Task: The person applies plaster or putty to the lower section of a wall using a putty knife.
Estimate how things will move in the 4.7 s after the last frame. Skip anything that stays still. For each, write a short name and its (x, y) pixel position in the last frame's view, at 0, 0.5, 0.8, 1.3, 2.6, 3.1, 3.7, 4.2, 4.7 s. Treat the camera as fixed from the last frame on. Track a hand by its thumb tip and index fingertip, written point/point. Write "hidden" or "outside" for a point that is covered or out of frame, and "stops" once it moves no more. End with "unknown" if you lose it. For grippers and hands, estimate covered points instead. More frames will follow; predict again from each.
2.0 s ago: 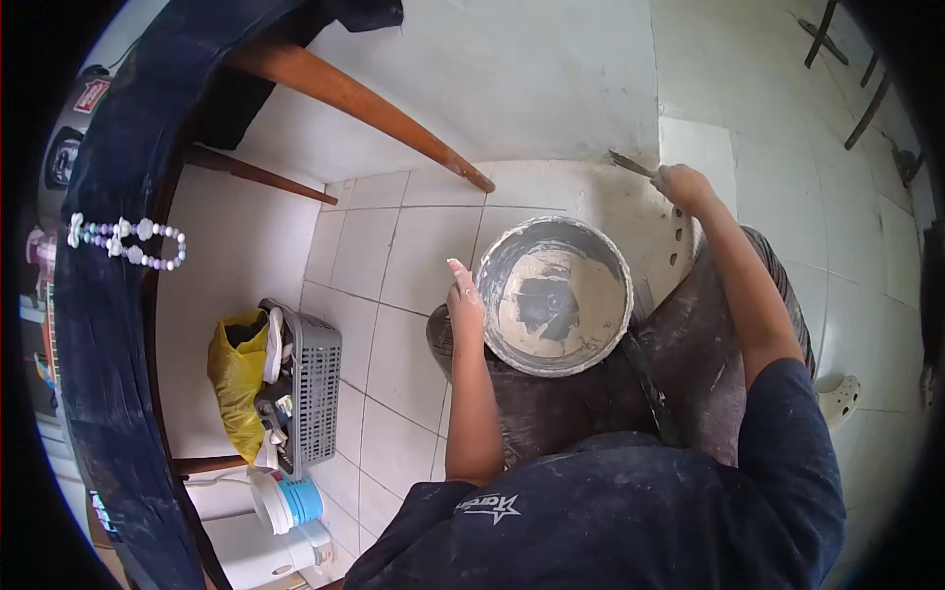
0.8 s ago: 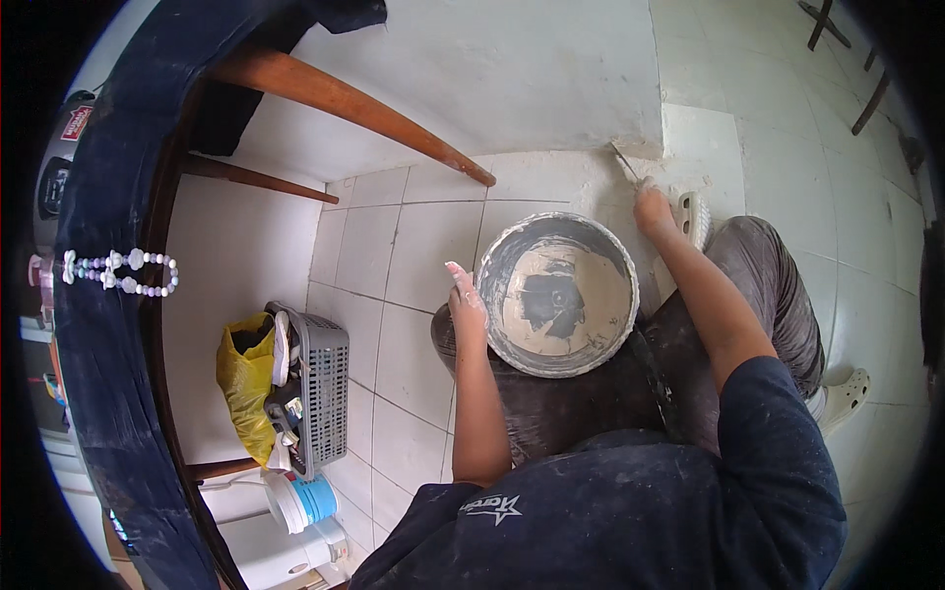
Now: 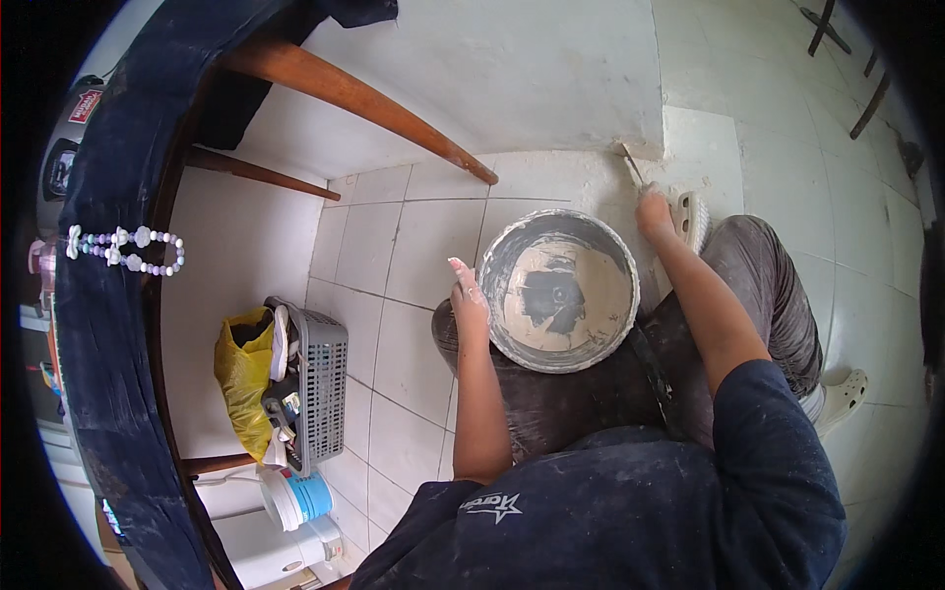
putty knife: (635, 170) (643, 170) (645, 170) (660, 162) (675, 167) (658, 161) (660, 161) (699, 166) (656, 166)
right hand: (642, 198)/(645, 192) (649, 201)/(652, 196) (648, 185)/(657, 185) (673, 174)/(683, 173) (698, 182)/(704, 178) (670, 175)/(684, 172) (668, 169)/(684, 172) (708, 178)/(725, 181) (667, 178)/(680, 176)

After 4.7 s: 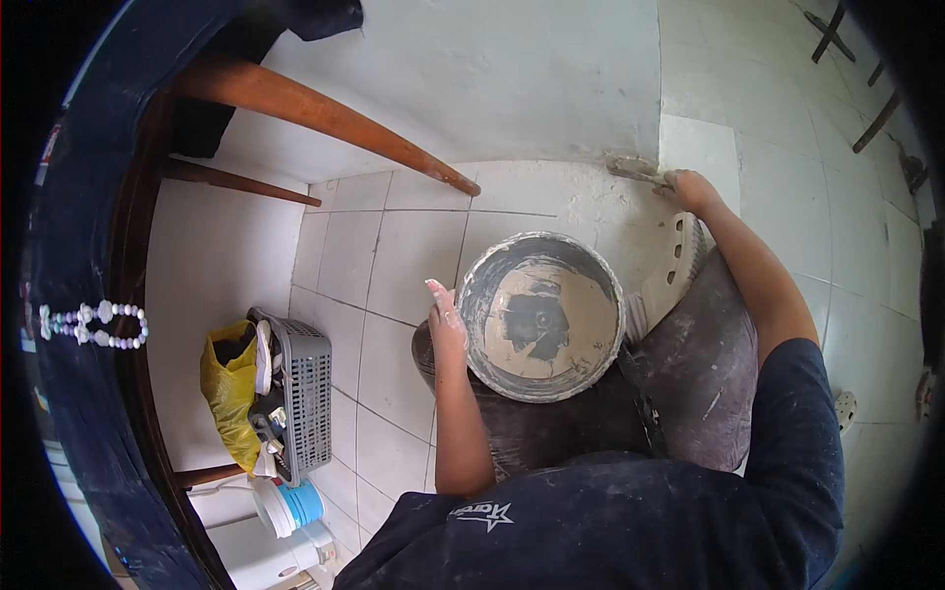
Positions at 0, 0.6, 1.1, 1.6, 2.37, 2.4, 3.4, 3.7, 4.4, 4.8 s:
gray plaster bucket: (542, 316) (536, 316) (542, 314) (541, 318) (544, 316) (544, 316) (540, 315) (541, 315) (579, 331) (584, 333)
putty knife: (645, 177) (645, 170) (684, 184) (640, 164) (657, 179) (652, 178) (666, 186) (688, 171) (631, 312) (624, 312)
left hand: (430, 282)/(466, 306) (421, 282)/(463, 306) (427, 280)/(467, 304) (422, 283)/(465, 310) (429, 282)/(466, 294) (429, 282)/(470, 294) (424, 279)/(467, 295) (426, 282)/(466, 295) (519, 268)/(524, 291) (540, 270)/(531, 293)
right hand: (656, 191)/(670, 187) (656, 182)/(672, 184) (694, 195)/(712, 199) (653, 176)/(671, 179) (670, 192)/(688, 192) (664, 189)/(682, 188) (680, 195)/(698, 193) (699, 180)/(718, 183) (659, 346)/(655, 313) (641, 356)/(634, 326)

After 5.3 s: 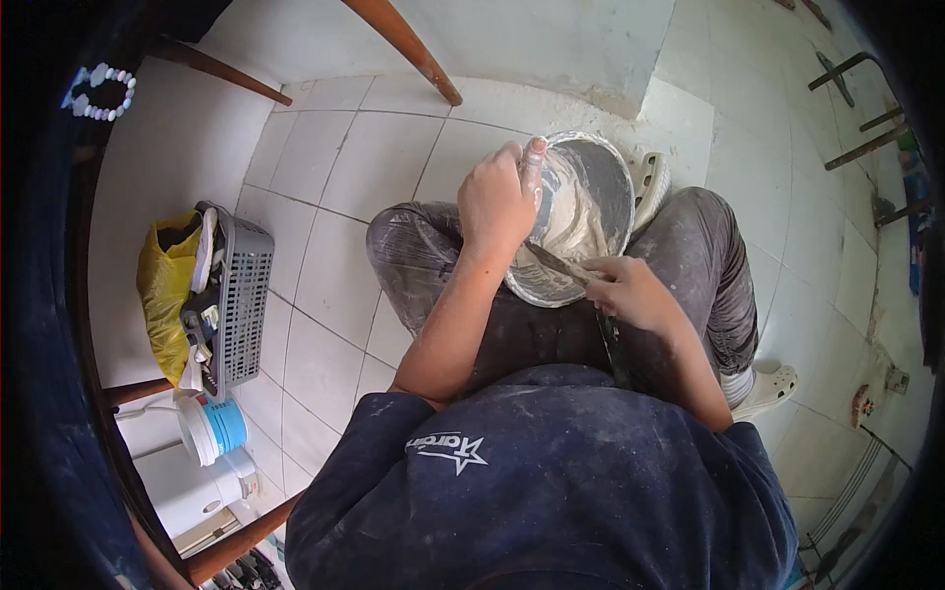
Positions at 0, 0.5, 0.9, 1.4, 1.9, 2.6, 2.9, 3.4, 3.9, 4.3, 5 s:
gray plaster bucket: (565, 220) (560, 218) (561, 217) (568, 218) (564, 217) (545, 217) (540, 217) (543, 217) stops
putty knife: (565, 268) (626, 239) (600, 232) (593, 258) (629, 237) (665, 138) (661, 128) (688, 134) (647, 131) (660, 137) (665, 134)
left hand: (539, 146)/(518, 175) (516, 138)/(509, 169) (514, 137)/(510, 171) (537, 139)/(525, 174) (522, 135)/(515, 168) (446, 157)/(458, 178) (445, 156)/(467, 186) (446, 156)/(475, 190) (442, 158)/(467, 192) stops
right hand: (595, 283)/(588, 268) (664, 256)/(633, 251) (619, 245)/(616, 243) (614, 274)/(618, 262) (671, 243)/(645, 248) (685, 153)/(684, 136) (681, 136)/(679, 129) (710, 146)/(708, 135) (670, 148)/(668, 139) (681, 156)/(680, 148) (681, 150)/(685, 150)

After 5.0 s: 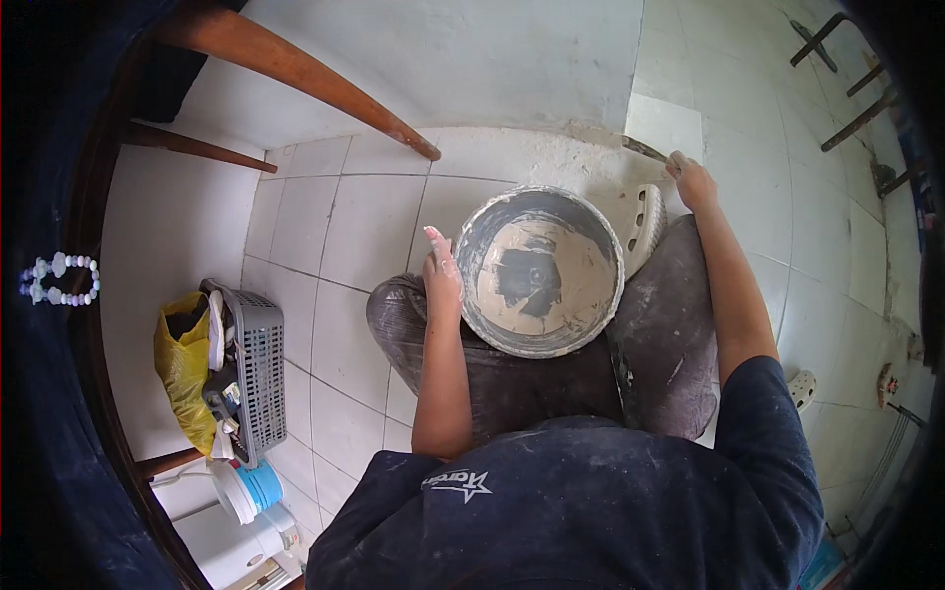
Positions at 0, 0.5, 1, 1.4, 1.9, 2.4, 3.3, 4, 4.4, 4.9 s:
putty knife: (651, 152) (640, 145) (655, 174) (648, 148) (634, 145) (645, 155) (648, 162) (652, 160) (628, 153) (623, 138)
left hand: (425, 229)/(457, 261) (429, 228)/(461, 253) (425, 230)/(459, 257) (419, 235)/(456, 253) (423, 229)/(454, 254) (428, 225)/(460, 250) (424, 229)/(447, 241) (432, 221)/(450, 235) (434, 227)/(458, 261) (432, 223)/(458, 238)
right hand: (671, 167)/(674, 165) (660, 161)/(664, 155) (672, 173)/(675, 171) (667, 160)/(675, 157) (651, 161)/(659, 155) (661, 170)/(672, 169) (669, 174)/(669, 168) (674, 169)/(678, 167) (630, 163)/(642, 156) (639, 151)/(660, 154)

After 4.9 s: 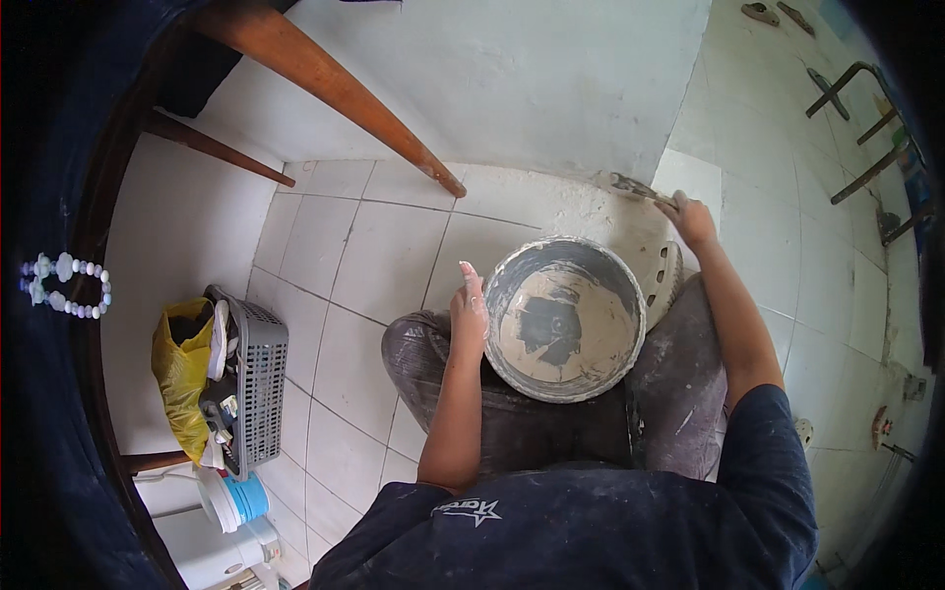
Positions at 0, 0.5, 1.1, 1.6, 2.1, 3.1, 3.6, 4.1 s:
putty knife: (644, 190) (677, 214) (630, 197) (696, 204) (635, 207) (699, 214) (632, 194) (601, 178)
left hand: (459, 265)/(479, 280) (460, 262)/(481, 295) (464, 263)/(483, 291) (465, 263)/(489, 299) (465, 263)/(485, 299) (467, 259)/(489, 296) (467, 261)/(487, 297) (481, 265)/(498, 299)
right hand: (659, 205)/(678, 208) (695, 227)/(712, 231) (646, 210)/(662, 206) (705, 222)/(721, 227) (653, 221)/(672, 218) (707, 232)/(724, 238) (641, 197)/(650, 181) (610, 179)/(611, 164)

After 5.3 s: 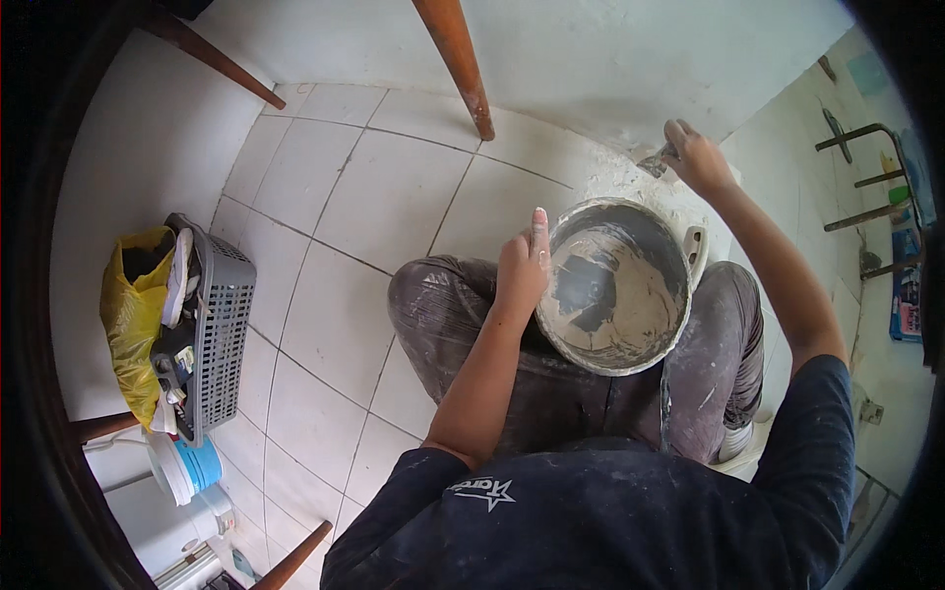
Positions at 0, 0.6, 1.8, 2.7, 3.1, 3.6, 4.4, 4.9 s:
gray plaster bucket: (613, 286) (613, 285) (604, 282) (605, 279) (608, 278) (604, 276) (609, 293) (641, 304)
putty knife: (660, 159) (670, 145) (686, 260) (691, 294) (707, 307) (703, 300) (734, 336) (687, 317)
left hand: (540, 211)/(541, 250) (538, 210)/(541, 251) (529, 249)/(506, 245) (523, 219)/(518, 257) (529, 212)/(521, 250) (526, 210)/(518, 238) (579, 200)/(541, 241) (653, 226)/(611, 241)
right hand: (668, 155)/(675, 137) (682, 138)/(687, 122) (720, 266)/(726, 267) (722, 311)/(731, 314) (731, 328)/(731, 328) (721, 328)/(736, 296) (743, 359)/(754, 322) (716, 334)/(710, 309)

